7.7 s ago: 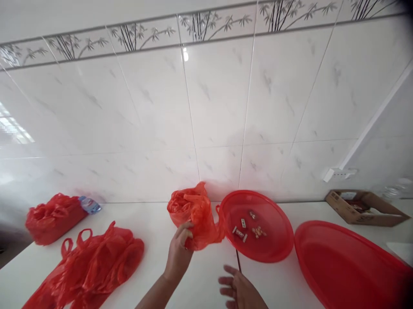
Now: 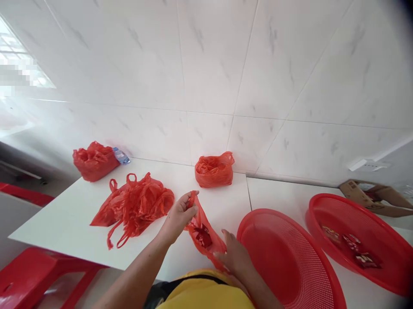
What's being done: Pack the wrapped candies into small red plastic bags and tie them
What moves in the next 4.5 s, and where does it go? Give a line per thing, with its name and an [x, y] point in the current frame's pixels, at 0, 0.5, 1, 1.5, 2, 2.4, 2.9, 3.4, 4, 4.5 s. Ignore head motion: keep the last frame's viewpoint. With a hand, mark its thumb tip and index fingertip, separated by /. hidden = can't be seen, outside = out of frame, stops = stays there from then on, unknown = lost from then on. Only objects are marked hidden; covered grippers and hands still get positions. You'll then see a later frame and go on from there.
small red plastic bag: [205, 233] [194, 229] [201, 224] [205, 227] [201, 260] [210, 249] [207, 248] [209, 242] [202, 235] [200, 245]
handful of wrapped candies: [203, 236] [202, 243] [196, 224] [196, 228] hidden hidden hidden hidden hidden hidden
left hand: [198, 207]/[198, 192] [180, 208]/[181, 196] [179, 216]/[184, 212] [188, 221]/[190, 220] [208, 241]/[209, 233] [210, 238]/[210, 239] [201, 224]/[201, 227] [203, 231]/[202, 232] [180, 234]/[181, 232] [199, 270]/[204, 242]
right hand: [218, 251]/[221, 236] [208, 223]/[213, 230] [224, 215]/[231, 226] [236, 212]/[235, 216] [199, 238]/[204, 252] [211, 220]/[207, 230] [210, 227]/[204, 227] [216, 223]/[211, 219] [219, 227]/[218, 219] [213, 259]/[204, 247]

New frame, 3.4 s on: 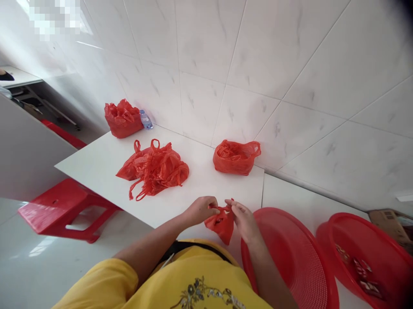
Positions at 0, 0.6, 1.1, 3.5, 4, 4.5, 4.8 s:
small red plastic bag: [221, 223] [213, 215] [206, 221] hidden hidden hidden hidden
left hand: [216, 212]/[215, 212] [193, 208]/[193, 206] [202, 241]/[211, 220] [227, 143]/[228, 146] [226, 158]/[232, 153] [231, 172]/[234, 176] [231, 179]/[236, 182]
right hand: [231, 209]/[225, 203] [229, 212]/[229, 204] [216, 236]/[210, 224] unknown

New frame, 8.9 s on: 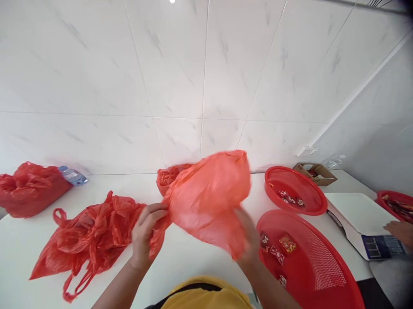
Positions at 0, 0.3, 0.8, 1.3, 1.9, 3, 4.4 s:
small red plastic bag: [206, 202] [194, 228] [193, 232] [186, 241] [184, 239] [205, 232] [215, 231]
small crumpled red plastic bag: [233, 221] [233, 221] [229, 228] [229, 247] [220, 186] [212, 179] [212, 179]
left hand: [169, 219]/[170, 215] [177, 238]/[170, 244] [175, 239]/[174, 233] [166, 268]/[170, 249] [150, 271]/[153, 247] [182, 221]/[178, 229] [203, 229]/[200, 214]

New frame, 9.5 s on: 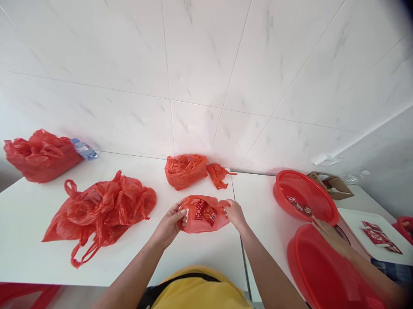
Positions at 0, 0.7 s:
right hand: [222, 204]/[221, 206] [235, 207]/[239, 211]

